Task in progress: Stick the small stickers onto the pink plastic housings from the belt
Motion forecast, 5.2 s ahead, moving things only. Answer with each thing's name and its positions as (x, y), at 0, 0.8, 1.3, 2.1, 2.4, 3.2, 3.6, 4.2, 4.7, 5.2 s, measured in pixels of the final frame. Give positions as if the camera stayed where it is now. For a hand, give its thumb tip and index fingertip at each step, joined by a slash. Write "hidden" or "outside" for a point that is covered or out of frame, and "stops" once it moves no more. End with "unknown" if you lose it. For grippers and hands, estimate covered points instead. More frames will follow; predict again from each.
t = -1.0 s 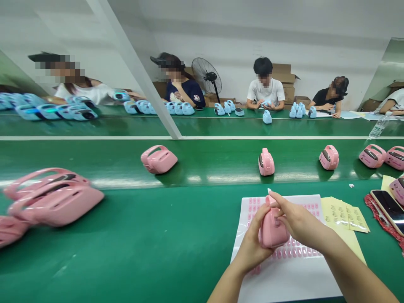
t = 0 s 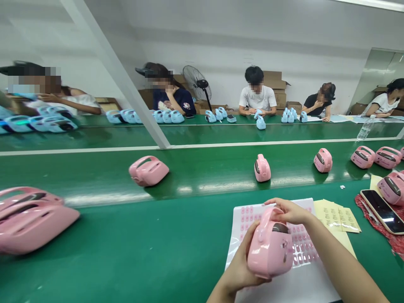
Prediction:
pink plastic housing with handle: (270, 246) (290, 158) (304, 164) stops
pink plastic housing with handle: (262, 169) (262, 169) (259, 177) (250, 222) (247, 220) (251, 229) (249, 227) (244, 227) (213, 221) (222, 225)
small printed label sticker: hidden hidden hidden hidden hidden (267, 217) (263, 221) (257, 226) hidden hidden
small pink oval sticker: hidden hidden hidden hidden hidden hidden hidden hidden (251, 195) (240, 211)
right hand: (270, 216)/(263, 202) (292, 157)/(299, 146) (276, 170)/(281, 160) (322, 211)/(323, 214) (321, 216)/(324, 216) (265, 216)/(269, 216) (262, 219)/(264, 220) (263, 217)/(261, 221) (257, 208)/(246, 197) (246, 204)/(257, 189)

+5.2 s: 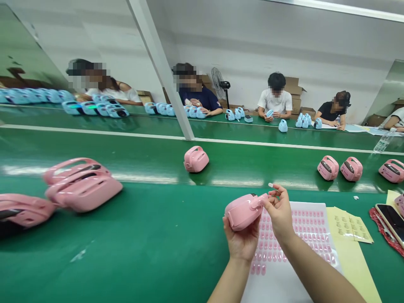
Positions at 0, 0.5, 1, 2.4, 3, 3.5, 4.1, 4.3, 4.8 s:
pink plastic housing with handle: (244, 211) (247, 214) (246, 214) (236, 212) (242, 210) (247, 211) (231, 210) (233, 209) (239, 209)
left hand: (227, 213)/(245, 199) (232, 216)/(249, 198) (231, 217)/(247, 200) (220, 215)/(230, 200) (231, 212)/(242, 202) (235, 211)/(246, 202) (214, 212)/(227, 197) (219, 212)/(230, 199) (226, 211)/(237, 199)
right hand: (263, 198)/(273, 186) (263, 203)/(271, 191) (259, 204)/(272, 183) (259, 208)/(254, 199) (260, 204)/(255, 196) (263, 204)/(258, 202) (247, 202)/(242, 206) (247, 203)/(242, 207) (253, 207)/(245, 206)

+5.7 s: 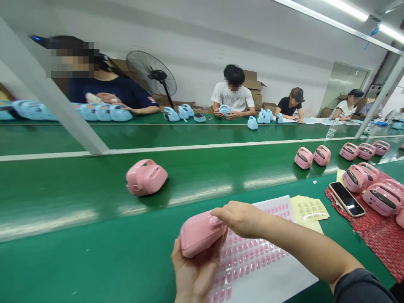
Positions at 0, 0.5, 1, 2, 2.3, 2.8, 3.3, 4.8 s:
pink plastic housing with handle: (203, 232) (204, 230) (223, 231) (217, 230) (216, 231) (215, 230) (217, 230) (223, 231)
left hand: (187, 233)/(203, 217) (190, 232)/(204, 216) (206, 233)/(220, 219) (203, 231)/(218, 218) (201, 232)/(218, 220) (199, 233)/(216, 220) (201, 233)/(217, 219) (207, 233)/(225, 220)
right hand: (219, 221)/(211, 217) (222, 222)/(217, 222) (244, 205)/(240, 196) (238, 222)/(230, 220) (238, 220)/(227, 216) (237, 219)/(227, 215) (236, 218)/(229, 206) (245, 220)/(238, 210)

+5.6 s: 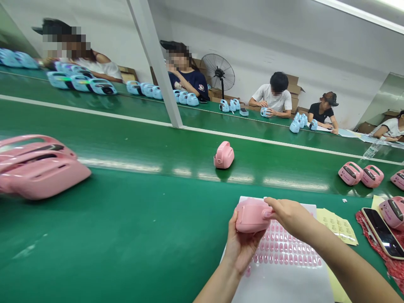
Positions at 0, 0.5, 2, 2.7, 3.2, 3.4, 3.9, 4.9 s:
pink plastic housing with handle: (253, 215) (249, 221) (270, 230) (270, 231) (269, 230) (270, 230) (269, 230) (271, 238)
left hand: (241, 210)/(253, 205) (242, 213)/(255, 207) (265, 247)/(265, 210) (267, 249)/(266, 205) (266, 249)/(266, 206) (266, 248)/(266, 206) (267, 248)/(267, 207) (268, 261)/(263, 208)
right hand: (266, 214)/(261, 205) (263, 221)/(265, 198) (273, 221)/(271, 202) (275, 219)/(265, 203) (276, 216)/(269, 203) (274, 216)/(266, 204) (274, 215)/(265, 207) (269, 210)/(268, 203)

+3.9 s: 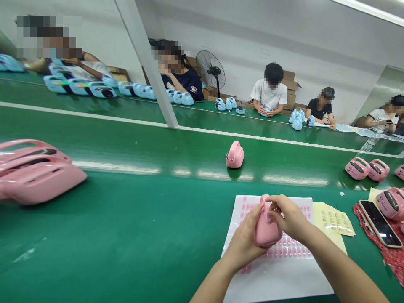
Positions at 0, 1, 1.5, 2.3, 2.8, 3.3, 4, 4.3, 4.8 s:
pink plastic housing with handle: (268, 225) (271, 233) (274, 197) (312, 164) stops
pink plastic housing with handle: (235, 156) (235, 156) (235, 156) (240, 156) (234, 174) (242, 212) (248, 206) (246, 210) (261, 213)
left hand: (266, 242)/(265, 202) (267, 254)/(261, 204) (247, 210)/(258, 203) (275, 233)/(276, 234) (245, 210)/(250, 201) (217, 218)/(227, 199) (233, 205)/(237, 195) (232, 208)/(237, 194) (245, 206)/(251, 196)
right hand: (272, 210)/(263, 203) (268, 206)/(266, 199) (287, 181)/(291, 167) (249, 153)/(259, 146) (252, 168)/(257, 160) (316, 210)/(315, 194) (325, 211)/(324, 213) stops

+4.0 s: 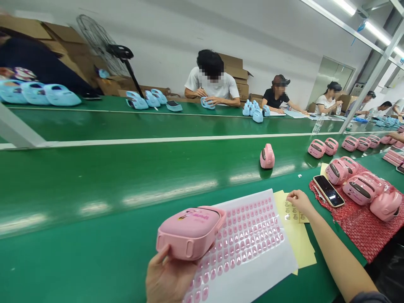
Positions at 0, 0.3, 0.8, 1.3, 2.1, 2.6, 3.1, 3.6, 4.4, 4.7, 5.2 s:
pink plastic housing with handle: (190, 231) (186, 239) (206, 234) (207, 232) (210, 231) (209, 235) (207, 235) (201, 239) (152, 244) (161, 239) (170, 241)
small printed label sticker: hidden hidden hidden hidden (255, 207) (220, 229) (217, 230) (205, 239) hidden hidden hidden
small pink oval sticker: hidden hidden hidden hidden hidden hidden hidden hidden hidden (187, 220) (180, 234)
left hand: (170, 237)/(179, 219) (165, 243)/(178, 218) (186, 233)/(200, 214) (189, 234)/(201, 213) (194, 238)/(191, 218) (191, 242)/(189, 222) (188, 244)/(185, 227) (180, 245)/(189, 225) (96, 269)/(142, 227) (116, 262)/(159, 224) (139, 255)/(171, 221)
right hand: (289, 198)/(288, 200) (288, 201)/(287, 204) (287, 200)/(288, 201) (288, 198)/(289, 201) (256, 204)/(260, 207) (219, 225)/(225, 226) (218, 226)/(221, 228) (221, 226)/(218, 230) (201, 218)/(190, 208) (193, 214)/(205, 197) (180, 229)/(200, 207)

